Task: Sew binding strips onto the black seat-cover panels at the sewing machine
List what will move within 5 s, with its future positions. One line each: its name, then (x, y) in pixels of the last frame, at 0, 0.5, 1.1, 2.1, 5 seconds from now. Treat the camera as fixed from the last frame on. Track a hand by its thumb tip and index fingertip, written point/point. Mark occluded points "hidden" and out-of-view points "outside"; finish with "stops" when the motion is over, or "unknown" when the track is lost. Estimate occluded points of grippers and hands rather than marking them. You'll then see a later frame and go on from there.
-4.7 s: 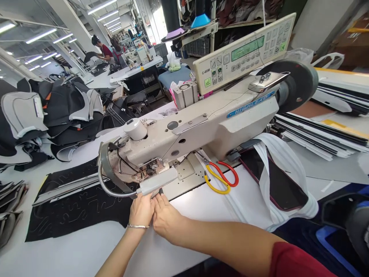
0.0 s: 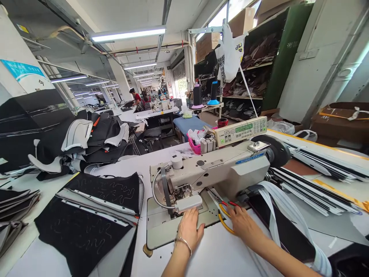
scissors with red and yellow handles: (226, 210) (219, 218) (204, 212) (224, 212) (224, 212)
left hand: (202, 224)/(199, 211) (182, 228)/(184, 223) (182, 227)/(182, 217) (178, 223)/(179, 218) (297, 218)/(299, 228)
right hand: (237, 219)/(226, 208) (227, 219)/(213, 209) (209, 215)/(197, 206) (179, 214)/(175, 210) (306, 210)/(297, 218)

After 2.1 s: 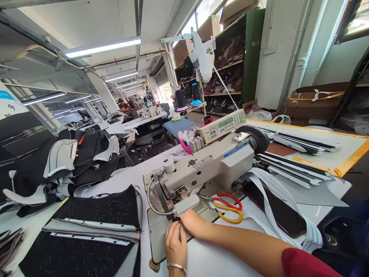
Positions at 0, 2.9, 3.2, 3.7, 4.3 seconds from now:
small metal bobbin case: hidden (283, 190) (291, 194) (294, 204) (285, 207)
left hand: (180, 228)/(181, 223) (283, 197)/(287, 205) (288, 188)/(291, 198) (293, 198)/(296, 205) (280, 200)/(282, 204)
right hand: (181, 219)/(176, 216) (288, 188)/(284, 197) (288, 197)/(280, 197) (296, 190)/(287, 187) (259, 155)/(255, 158)

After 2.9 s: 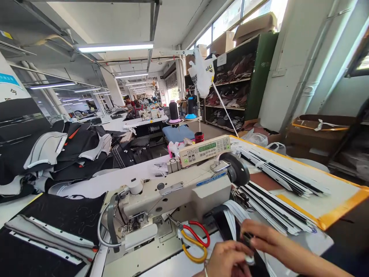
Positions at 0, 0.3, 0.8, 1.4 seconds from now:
small metal bobbin case: (247, 240) (255, 246) (257, 258) (247, 259)
left hand: (244, 249)/(249, 259) (252, 239)/(255, 250) (255, 252)/(260, 259) (242, 251)/(246, 254)
right hand: (249, 242)/(246, 249) (251, 249)/(245, 245) (264, 240)/(256, 234) (240, 186)/(236, 188)

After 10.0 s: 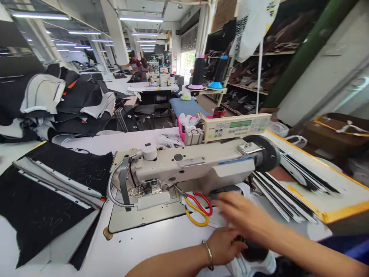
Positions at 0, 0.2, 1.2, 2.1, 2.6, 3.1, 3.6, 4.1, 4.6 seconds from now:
scissors with red and yellow handles: (194, 205) (195, 204) (318, 223) (304, 224) (202, 216) stops
small metal bobbin case: hidden hidden (298, 249) (191, 238) (147, 233) (136, 227) (146, 226) hidden hidden
left hand: (247, 241)/(251, 245) (243, 239)/(247, 254) (309, 254)/(299, 244) outside (149, 236)/(152, 229) (139, 231)/(136, 221) (145, 223)/(144, 219) (144, 209)/(148, 203) (143, 207)/(149, 206)
right hand: (230, 207)/(220, 200) (196, 214)/(190, 205) (308, 218)/(301, 203) (299, 221)/(287, 209) (207, 215)/(201, 207) (143, 222)/(141, 228) (145, 227)/(142, 230) (153, 194)/(150, 194) (160, 197)/(158, 198)

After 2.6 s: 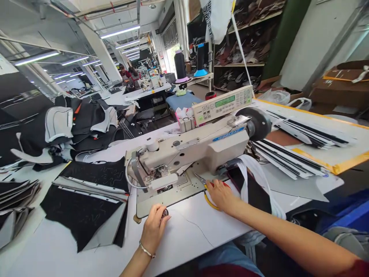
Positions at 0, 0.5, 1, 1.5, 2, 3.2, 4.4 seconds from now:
small metal bobbin case: (165, 213) (155, 210) (163, 208) hidden hidden hidden hidden
left hand: (167, 214)/(168, 209) (158, 212)/(154, 206) (162, 206)/(161, 204) (160, 197)/(162, 192) (159, 196)/(164, 194) (147, 189)/(147, 196) (120, 185)/(124, 188)
right hand: (215, 190)/(209, 185) (159, 205)/(160, 210) (163, 209)/(161, 212) (165, 184)/(163, 185) (171, 185)/(170, 187) (163, 201)/(164, 187) (166, 196)/(163, 190)

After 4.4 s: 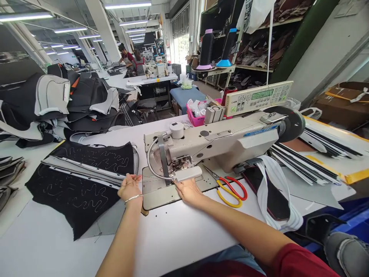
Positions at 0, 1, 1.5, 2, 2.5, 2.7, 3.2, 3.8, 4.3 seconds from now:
black seat-cover panel with binding strips: (82, 179) (82, 179) (82, 179) (82, 179) (82, 179) (83, 183) (98, 202) (98, 209) (98, 205)
scissors with red and yellow handles: (228, 189) (228, 189) (227, 187) (189, 192) (215, 189) (226, 188) stops
left hand: (128, 173)/(132, 177) (120, 172)/(124, 176) (118, 173)/(123, 176) (126, 194)/(133, 194) (144, 242)/(149, 225) (131, 211)/(124, 198) (136, 235)/(144, 216) (163, 203)/(167, 197) (164, 193)/(167, 188)
right hand: (177, 189)/(173, 182) (204, 183)/(199, 182) (236, 193)/(222, 179) (194, 195)/(188, 191) unknown

